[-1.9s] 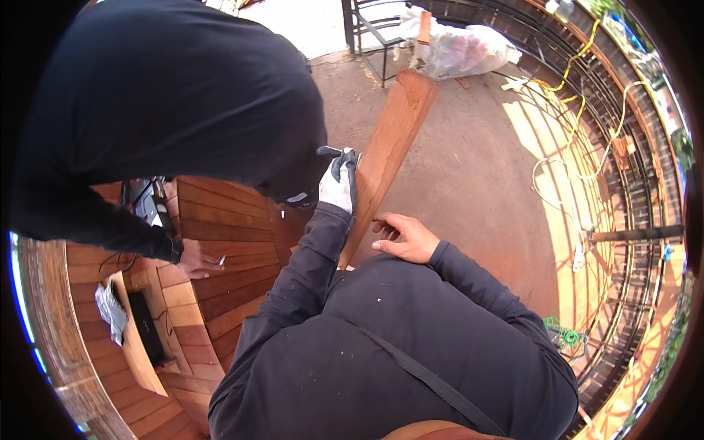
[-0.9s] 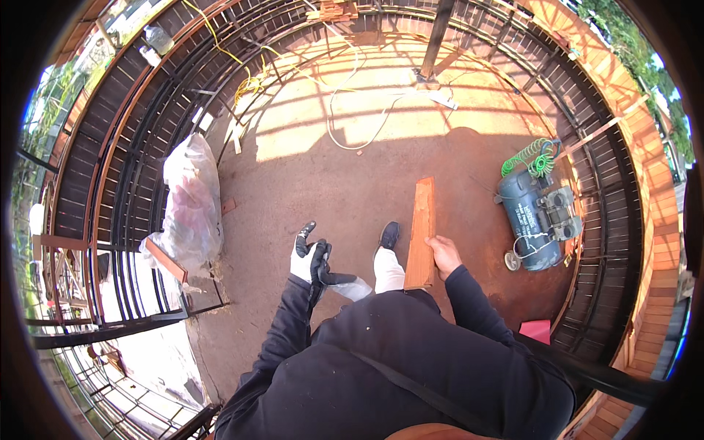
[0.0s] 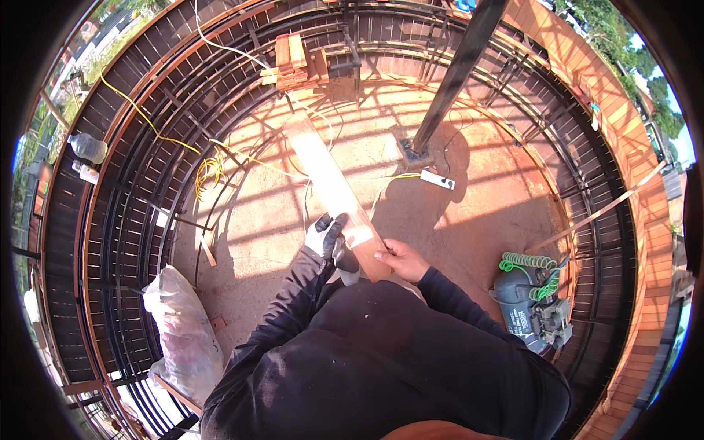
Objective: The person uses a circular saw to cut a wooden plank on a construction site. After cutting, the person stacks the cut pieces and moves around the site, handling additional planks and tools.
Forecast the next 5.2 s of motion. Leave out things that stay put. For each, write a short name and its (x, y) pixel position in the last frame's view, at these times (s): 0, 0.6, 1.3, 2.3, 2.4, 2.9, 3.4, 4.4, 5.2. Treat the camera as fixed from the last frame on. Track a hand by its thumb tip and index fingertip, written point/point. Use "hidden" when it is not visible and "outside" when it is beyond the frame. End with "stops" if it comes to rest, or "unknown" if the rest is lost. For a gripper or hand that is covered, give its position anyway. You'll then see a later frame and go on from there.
reddish wooden plank: (337, 198) (382, 49) (430, 12) outside outside outside outside (501, 15) (489, 9)
blue electric planer: hidden (464, 2) (464, 2) outside (461, 3) (468, 1) (507, 30) (559, 71) (561, 62)
gray and black work glove: (345, 260) (365, 105) (412, 47) (425, 4) (427, 5) hidden hidden hidden (522, 52)
left hand: (341, 217)/(343, 217) (374, 79)/(378, 88) (415, 37)/(420, 42) outside/(430, 0) outside/(430, 1) outside/(423, 1) (452, 4)/(452, 4) (491, 20)/(490, 22) (484, 18)/(483, 21)
right hand: (378, 255)/(374, 250) (390, 96)/(385, 96) (433, 38)/(432, 41) outside outside outside (511, 25)/(514, 25) (563, 64)/(568, 68) (523, 52)/(523, 53)

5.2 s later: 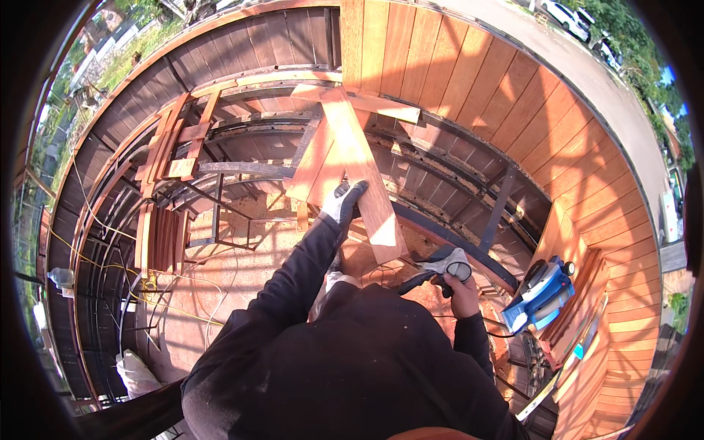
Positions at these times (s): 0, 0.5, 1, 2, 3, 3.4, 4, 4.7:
gray and black work glove: (443, 269) (475, 252) (453, 251) (476, 244) (471, 274) (476, 259) (462, 275) (439, 281)
left hand: (363, 183)/(368, 183) (351, 187)/(352, 188) (434, 250)/(449, 220) (471, 225)/(474, 225) (442, 268)/(439, 265) (469, 247)/(464, 253) (457, 274)/(452, 277) (446, 278)/(437, 282)
right hand: (446, 272)/(444, 273) (489, 254)/(481, 247) (479, 250)/(479, 251) (494, 257)/(501, 246) (499, 263)/(501, 258) (493, 263)/(498, 262) (464, 290)/(468, 284) (449, 292)/(455, 285)

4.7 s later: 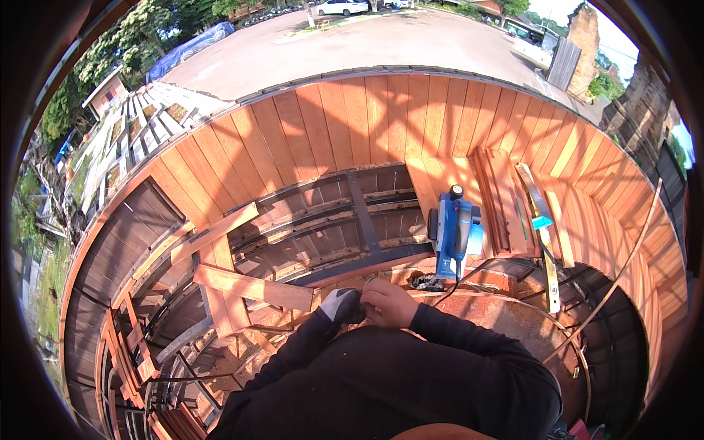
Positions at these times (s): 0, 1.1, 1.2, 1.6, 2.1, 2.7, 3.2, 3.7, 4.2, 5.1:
reddish wooden plank: (251, 288) (251, 288) (251, 288) (251, 288) (251, 288) (251, 288) (251, 288) (251, 288) (251, 288) (360, 241)
gray and black work glove: (356, 307) (384, 248) (389, 247) (375, 243) (353, 236) (328, 233) (320, 237) (346, 253) hidden hidden
left hand: (363, 299)/(362, 307) (381, 295)/(370, 299) (385, 300)/(373, 303) (386, 297)/(376, 293) (370, 281)/(360, 278) (361, 295)/(352, 296) (359, 302)/(348, 302) (377, 312)/(370, 311) (288, 304)/(299, 309) (358, 250)/(366, 256)
right hand: (368, 307)/(365, 300) (386, 239)/(381, 228) (392, 238)/(386, 230) (378, 252)/(372, 240) (353, 251)/(343, 234) (339, 224)/(324, 220) (320, 207)/(296, 205) (333, 221)/(319, 223) (334, 282)/(331, 289) (383, 291)/(387, 289)

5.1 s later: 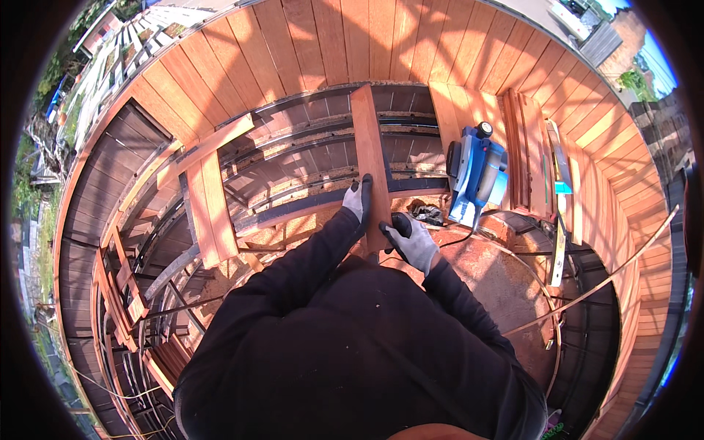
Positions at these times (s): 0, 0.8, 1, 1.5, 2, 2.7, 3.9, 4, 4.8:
reddish wooden plank: (371, 165) (371, 145) (362, 141) (375, 143) (311, 92) (297, 71) (330, 87) (334, 89) (323, 81)
blue electric planer: (476, 176) (479, 176) (478, 173) (487, 181) (467, 154) (419, 189) (419, 184) stops
left hand: (367, 174)/(373, 181) (363, 149)/(374, 166) (353, 145)/(364, 161) (373, 147)/(378, 158) (304, 97)/(309, 102) (289, 71)/(289, 86) (319, 98)/(314, 101) (325, 104)/(319, 106) (317, 87)/(317, 97)
right hand: (389, 226)/(393, 223) (488, 173)/(510, 162) (488, 167)/(509, 160) (500, 157)/(508, 148) (519, 151)/(518, 129) (465, 172)/(451, 151) (464, 174)/(448, 152) (464, 173)/(448, 152) (461, 174)/(442, 155)

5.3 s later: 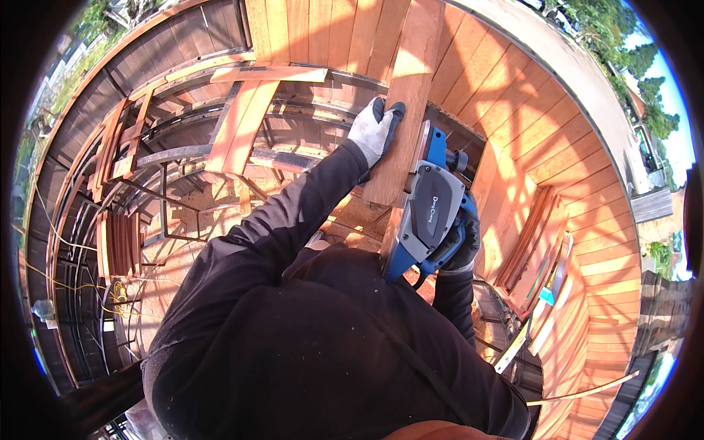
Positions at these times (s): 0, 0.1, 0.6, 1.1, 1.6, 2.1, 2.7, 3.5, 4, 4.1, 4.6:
reddish wooden plank: (407, 101) (408, 116) (329, 79) (322, 75) (361, 56) (386, 92) (382, 61) (371, 81) (392, 112) (393, 127) (387, 91)
blue electric planer: (431, 207) (432, 206) (484, 181) (484, 202) (418, 207) (420, 202) (418, 203) (396, 198) (418, 200) (427, 195) (416, 197)
left hand: (397, 113)/(393, 112) (397, 126)/(392, 129) (325, 87)/(321, 101) (318, 80)/(321, 86) (353, 56)/(353, 69) (377, 100)/(373, 110) (376, 61)/(375, 74) (366, 88)/(369, 95) (383, 120)/(383, 129) (384, 137)/(384, 142) (379, 102)/(376, 107)
right hand: (474, 214)/(467, 192) (476, 213)/(469, 193) (501, 183)/(513, 161) (507, 201)/(514, 178) (469, 207)/(470, 188) (465, 210)/(456, 189) (468, 204)/(462, 187) (453, 202)/(449, 187) (466, 206)/(461, 188) (471, 202)/(465, 184) (463, 201)/(458, 183)

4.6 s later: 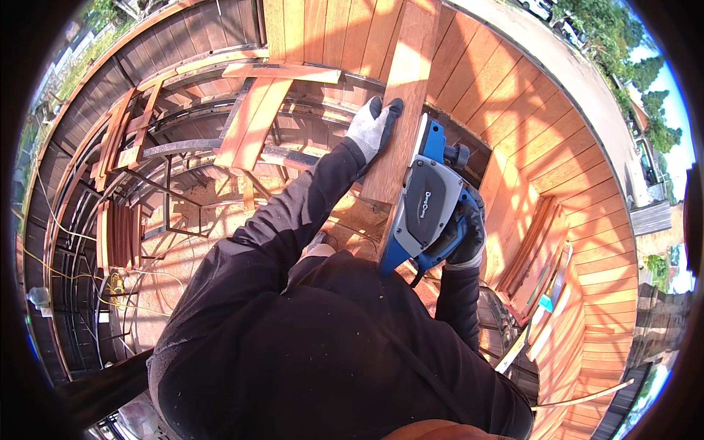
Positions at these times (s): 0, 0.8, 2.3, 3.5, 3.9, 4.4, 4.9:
reddish wooden plank: (405, 97) (405, 110) (325, 147) (151, 232) (157, 182) (201, 117) (250, 111)
blue electric planer: (428, 201) (431, 195) (454, 141) (269, 153) (257, 129) (259, 124) (272, 153)
left hand: (397, 107)/(393, 112) (394, 111)/(389, 117) (319, 175)/(316, 183) (151, 241)/(155, 246) (154, 193)/(158, 195) (201, 124)/(199, 134) (244, 110)/(248, 118)
right hand: (473, 207)/(468, 190) (473, 201)/(466, 184) (488, 141)/(490, 119) (276, 132)/(283, 119) (258, 110)/(266, 96) (264, 107)/(276, 99) (280, 144)/(296, 131)

